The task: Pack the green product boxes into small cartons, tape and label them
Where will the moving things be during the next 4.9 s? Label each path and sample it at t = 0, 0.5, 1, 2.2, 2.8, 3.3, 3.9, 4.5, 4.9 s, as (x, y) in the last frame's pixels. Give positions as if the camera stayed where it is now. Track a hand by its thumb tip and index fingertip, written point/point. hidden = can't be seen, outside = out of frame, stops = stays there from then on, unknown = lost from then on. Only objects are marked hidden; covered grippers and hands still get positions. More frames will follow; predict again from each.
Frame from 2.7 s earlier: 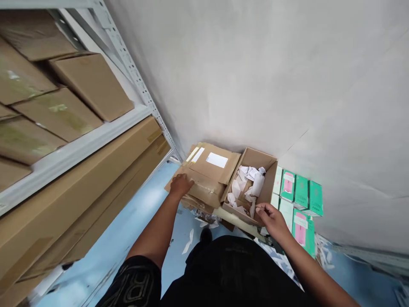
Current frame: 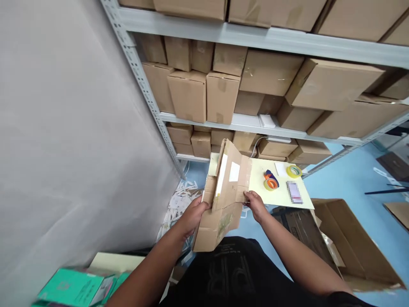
small brown carton: (222, 196) (253, 182) (256, 173) (252, 173) (247, 181) (246, 176) (246, 182) stops
left hand: (212, 204)/(217, 198) (250, 174)/(248, 175) (253, 169)/(246, 166) (239, 173)/(241, 164) (233, 178)/(237, 176) (234, 173)/(236, 172) (233, 174)/(239, 169) (241, 171)/(241, 172) (237, 174)/(239, 174)
right hand: (244, 190)/(247, 196) (264, 175)/(259, 172) (272, 166)/(267, 164) (265, 172)/(264, 168) (265, 195)/(262, 181) (262, 191)/(259, 180) (263, 189)/(259, 186) (259, 179)/(263, 176) (269, 177)/(269, 176)

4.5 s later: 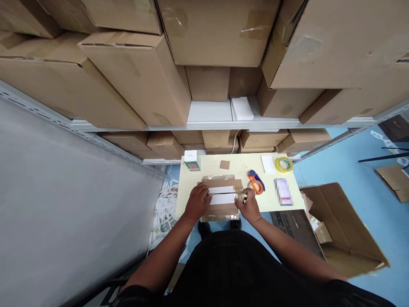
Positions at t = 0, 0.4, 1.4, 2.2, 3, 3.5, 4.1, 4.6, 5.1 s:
small brown carton: (222, 198) (221, 198) (216, 208) stops
orange and blue tape dispenser: (256, 182) (254, 182) (223, 186) (218, 191) (221, 190) (221, 189) (216, 190) (219, 190) (221, 193)
left hand: (211, 195)/(212, 195) (208, 195)/(212, 194) (201, 187)/(210, 192) (202, 186)/(207, 191) (206, 189)/(210, 190) (205, 188)/(206, 191) (197, 190)/(197, 193) (194, 188)/(195, 190) (189, 194)/(192, 194)
right hand: (237, 199)/(242, 193) (251, 191)/(251, 188) (231, 192)/(223, 178) (227, 195)/(219, 182) (230, 194)/(222, 180) (228, 194)/(222, 180) (225, 198)/(215, 182) (220, 200)/(215, 182) (222, 202)/(220, 189)

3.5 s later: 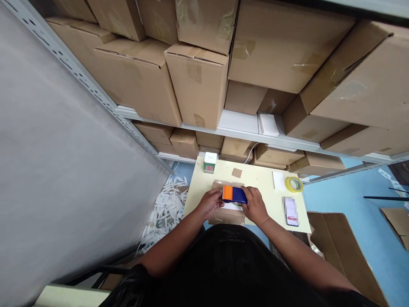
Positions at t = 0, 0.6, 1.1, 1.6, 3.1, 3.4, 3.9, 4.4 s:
small brown carton: (228, 212) (228, 212) (228, 212) (228, 212) (231, 205) (234, 203) stops
orange and blue tape dispenser: (234, 194) (229, 194) (231, 195) (232, 199) (242, 197) (272, 201) (258, 201) (272, 224)
left hand: (224, 190)/(223, 193) (216, 190)/(216, 193) (214, 187)/(214, 189) (203, 193)/(205, 193) (226, 212)/(223, 190) stops
right hand: (243, 200)/(240, 186) (240, 203)/(234, 186) (236, 204)/(233, 186) (236, 207)/(236, 194) (251, 209)/(244, 189) (280, 211)/(273, 191) (267, 211)/(259, 193) (270, 225)/(269, 220)

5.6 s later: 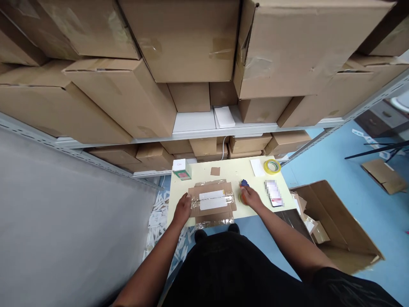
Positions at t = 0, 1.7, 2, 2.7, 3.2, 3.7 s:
small brown carton: (213, 202) (218, 208) (220, 205) (220, 215) (203, 263) outside
right hand: (242, 187)/(241, 188) (230, 214)/(235, 197) (227, 211)/(237, 188) (234, 210)/(239, 190) (225, 229)/(220, 213) outside

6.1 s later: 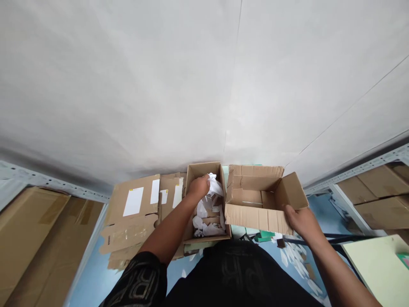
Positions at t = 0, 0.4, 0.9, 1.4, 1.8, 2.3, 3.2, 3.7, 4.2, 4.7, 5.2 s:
small brown carton: (261, 201) (260, 208) (265, 227) (384, 298) outside outside outside stops
crumpled white packing paper: (214, 185) (212, 187) (271, 221) (341, 254) stops
green and pink product box: (404, 259) (404, 259) (404, 259) (404, 259) (404, 259) (404, 259) outside outside outside outside outside
left hand: (208, 182)/(209, 179) (202, 181)/(205, 181) (249, 201)/(251, 200) (326, 248)/(329, 243) (385, 278)/(366, 246) (406, 254)/(402, 253) outside outside outside outside outside
right hand: (285, 205)/(284, 209) (287, 213)/(289, 219) (296, 230)/(294, 232) (377, 297)/(364, 296) outside outside outside outside outside outside outside

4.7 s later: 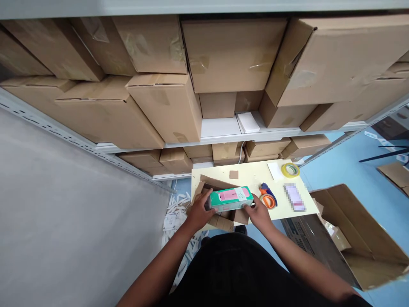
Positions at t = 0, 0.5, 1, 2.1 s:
small brown carton: (220, 207) (220, 207) (220, 207) (216, 215)
green and pink product box: (231, 199) (220, 201) (214, 199) (214, 215)
left hand: (215, 210)/(213, 189) (202, 209)/(207, 189) (199, 209)/(201, 193) (195, 225)/(193, 212)
right hand: (245, 204)/(245, 195) (235, 215)/(236, 199) (228, 210)/(231, 194) (235, 207)/(237, 199)

